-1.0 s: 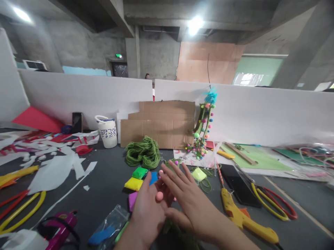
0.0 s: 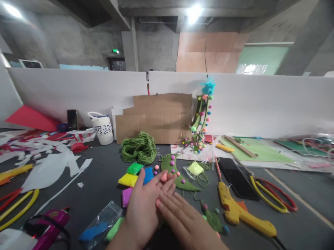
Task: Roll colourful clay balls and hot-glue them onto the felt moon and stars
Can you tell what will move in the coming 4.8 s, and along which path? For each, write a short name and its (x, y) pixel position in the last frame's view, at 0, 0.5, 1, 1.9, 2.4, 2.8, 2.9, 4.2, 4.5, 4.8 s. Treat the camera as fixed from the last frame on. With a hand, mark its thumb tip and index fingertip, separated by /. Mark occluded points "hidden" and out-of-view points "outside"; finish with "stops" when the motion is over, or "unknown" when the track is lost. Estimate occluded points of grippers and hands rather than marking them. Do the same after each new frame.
pink clay ball: hidden hidden hidden (157, 204) hidden hidden hidden (167, 207) (184, 192) (172, 178)
pink clay lump: (164, 178) (174, 186) (166, 179) (164, 176) (166, 179) (169, 182) (172, 185) hidden (160, 175) (142, 171)
left hand: (149, 171)/(169, 173) (152, 172)/(171, 176) (149, 172)/(170, 175) (149, 169)/(170, 169) (153, 175)/(172, 172) (150, 171)/(170, 176) (152, 171)/(171, 177) (167, 182)/(176, 189) (155, 172)/(163, 171) (144, 168)/(146, 165)
right hand: (162, 237)/(154, 209) (162, 242)/(155, 209) (163, 236)/(152, 218) (164, 235)/(154, 216) (166, 231)/(156, 212) (164, 233)/(153, 215) (164, 231)/(153, 212) (166, 220)/(163, 203) (183, 194)/(183, 195) (172, 179)/(174, 184)

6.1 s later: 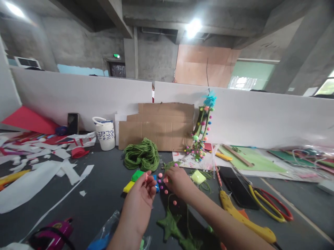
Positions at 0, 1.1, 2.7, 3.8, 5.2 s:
pink clay ball: (165, 181) hidden (163, 170) stops
pink clay lump: (146, 179) (143, 176) hidden (202, 221) (200, 219)
left hand: (147, 176)/(148, 174) (144, 173)/(146, 176) (189, 203)/(192, 200) (205, 217)/(197, 214) (206, 213)/(192, 212)

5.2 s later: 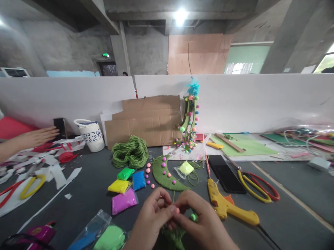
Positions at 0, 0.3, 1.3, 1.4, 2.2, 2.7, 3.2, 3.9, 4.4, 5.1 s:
pink clay lump: (176, 210) (174, 203) (168, 183) (172, 185) (160, 184) (156, 182) (157, 182) (152, 181) (157, 184) (153, 183)
left hand: (180, 205)/(169, 205) (177, 203)/(171, 207) (165, 175)/(173, 178) (164, 176)/(175, 180) (151, 176)/(161, 178) (147, 176)/(158, 176) (144, 175)/(159, 175) (139, 174)/(156, 173) (143, 174)/(158, 175) (141, 175)/(156, 176)
right hand: (174, 210)/(177, 216) (176, 210)/(178, 218) (168, 204)/(164, 198) (166, 204)/(159, 200) (153, 248)/(150, 218) (150, 247)/(143, 214) outside/(145, 211) outside/(143, 221) outside/(144, 211) outside/(145, 212)

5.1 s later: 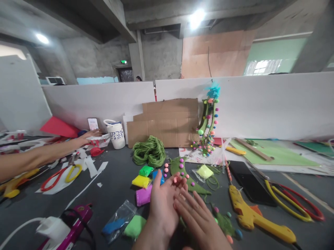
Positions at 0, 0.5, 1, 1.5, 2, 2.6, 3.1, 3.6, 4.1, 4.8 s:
pink clay lump: (175, 180) (181, 184) (175, 179) (175, 179) (180, 183) (182, 185) (177, 181) (176, 181) (180, 184) (186, 189)
left hand: (164, 171)/(178, 174) (169, 173)/(181, 175) (165, 171)/(179, 174) (166, 171)/(179, 174) (168, 171)/(180, 175) (166, 172)/(180, 176) (167, 173)/(180, 176) (167, 173)/(181, 175) (167, 172)/(182, 177) (173, 176)/(188, 184)
right hand: (175, 248)/(170, 205) outside/(171, 201) (178, 237)/(169, 210) outside/(171, 206) outside/(171, 203) (177, 244)/(170, 206) (177, 241)/(168, 209) outside/(170, 209) (179, 246)/(174, 209) (185, 218)/(179, 214)

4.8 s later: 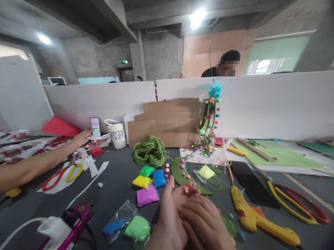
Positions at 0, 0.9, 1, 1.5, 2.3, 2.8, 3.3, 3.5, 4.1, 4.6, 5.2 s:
pink clay lump: (187, 190) (182, 187) (180, 183) (182, 186) (180, 184) (178, 183) (177, 183) (182, 187) (182, 188) (177, 183) (179, 185)
left hand: (174, 176)/(189, 185) (171, 174)/(183, 178) (170, 174)/(185, 178) (169, 174)/(183, 178) (170, 174)/(185, 179) (168, 174)/(181, 177) (169, 175)/(182, 178) stops
right hand: (186, 219)/(180, 216) (176, 245)/(171, 207) outside/(172, 206) outside/(172, 206) (176, 249)/(173, 203) outside/(171, 211) outside/(171, 206) outside/(173, 204) outside/(173, 206) outside/(171, 211) outside/(172, 207)

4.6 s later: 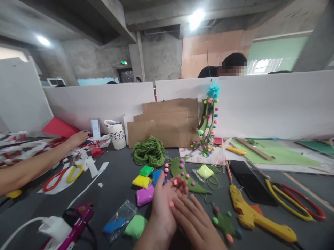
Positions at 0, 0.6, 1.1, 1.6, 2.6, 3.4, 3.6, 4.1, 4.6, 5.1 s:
pink clay lump: (176, 182) (178, 184) (185, 188) (185, 188) (184, 187) (186, 190) (185, 189) (178, 183) (175, 182) (178, 185)
small pink clay ball: (171, 204) (174, 203) hidden hidden (181, 211) (191, 213) (181, 215) (179, 213) (177, 211) (175, 209)
left hand: (168, 173)/(180, 178) (169, 173)/(182, 178) (174, 176)/(187, 184) (172, 175)/(185, 183) (174, 175)/(188, 182) (176, 177)/(189, 185) (175, 177)/(188, 185) (167, 172)/(180, 177) stops
right hand: outside/(170, 209) outside/(171, 205) (177, 246)/(172, 202) (176, 246)/(172, 200) (185, 215)/(178, 206) (190, 212)/(190, 216) (184, 218)/(179, 212) (177, 249)/(172, 207) outside/(173, 208) (173, 246)/(172, 203)

